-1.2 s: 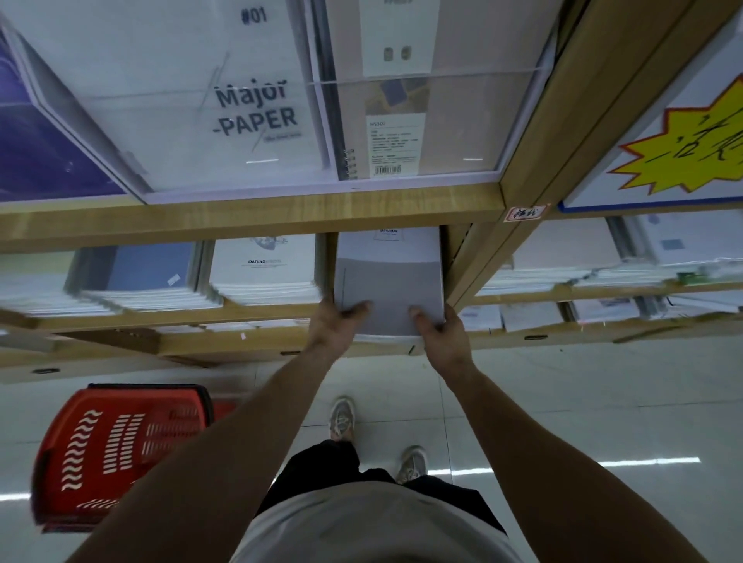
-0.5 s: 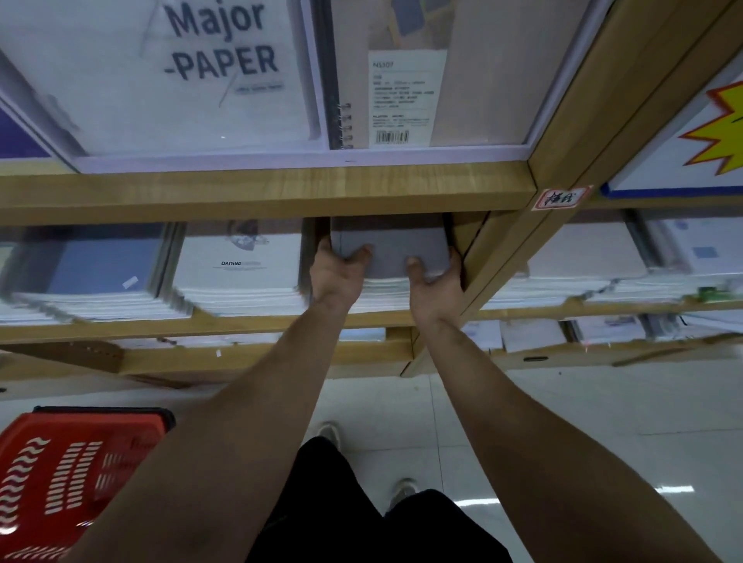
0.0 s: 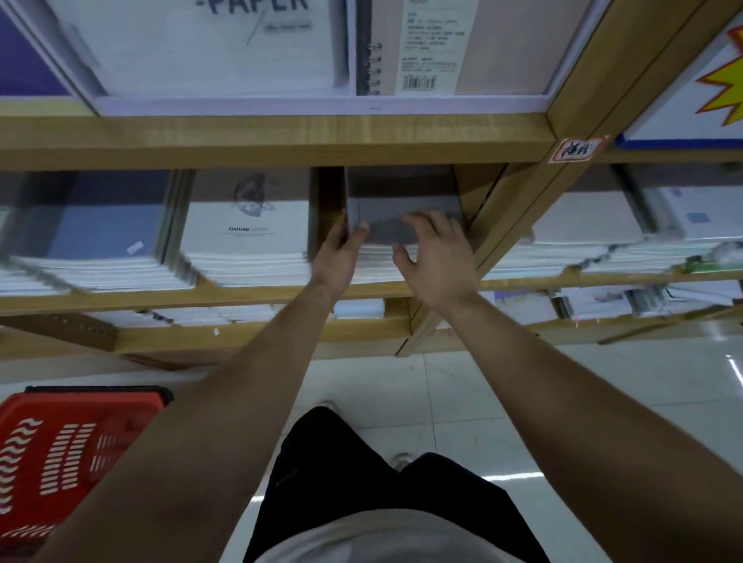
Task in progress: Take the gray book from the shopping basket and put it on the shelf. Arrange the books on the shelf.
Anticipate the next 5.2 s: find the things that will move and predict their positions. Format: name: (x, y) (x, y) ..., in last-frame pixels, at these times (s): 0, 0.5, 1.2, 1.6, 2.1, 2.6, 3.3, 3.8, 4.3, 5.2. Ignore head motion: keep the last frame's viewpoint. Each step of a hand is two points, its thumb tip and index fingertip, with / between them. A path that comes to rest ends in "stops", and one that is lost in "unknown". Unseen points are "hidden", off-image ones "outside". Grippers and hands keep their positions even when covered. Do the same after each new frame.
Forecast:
stack of gray books: (401, 221) (413, 194) (416, 189) (416, 190) (436, 195) stops
left hand: (366, 225)/(358, 216) (359, 280)/(344, 258) (354, 274)/(342, 252) (359, 285)/(343, 263) (230, 278)/(210, 281) (224, 259)/(215, 250) (204, 242)/(210, 240) (208, 243)/(211, 239) (111, 302)/(109, 300) (33, 267)/(62, 273)
right hand: (397, 244)/(409, 217) (383, 252)/(393, 207) (378, 253)/(390, 204) (343, 260)/(362, 201) (248, 266)/(240, 210) (247, 268)/(244, 207) (277, 252)/(319, 244) (278, 249)/(314, 248) (171, 313)/(220, 294) (129, 255)/(185, 249)

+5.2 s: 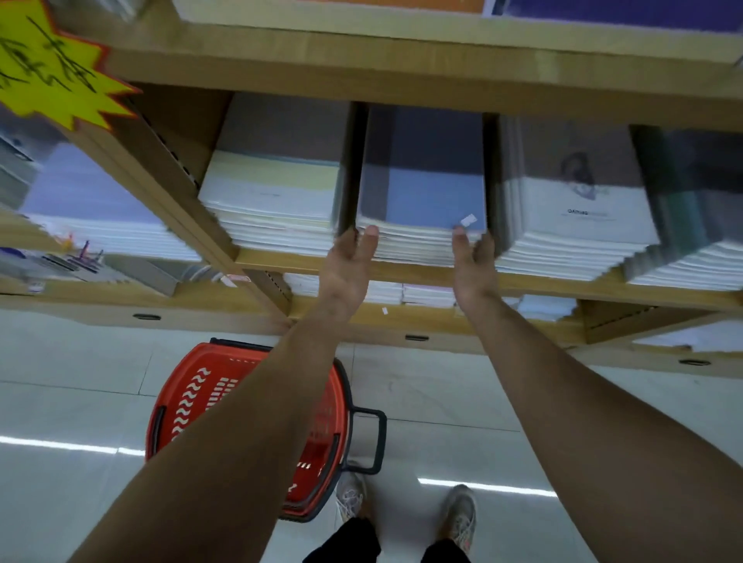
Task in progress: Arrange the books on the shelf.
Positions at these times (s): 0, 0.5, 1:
left hand: (375, 228)/(369, 237) (256, 236)/(230, 236) (265, 252)/(225, 214)
right hand: (458, 227)/(483, 227) (297, 236)/(348, 220) (307, 205)/(341, 202)

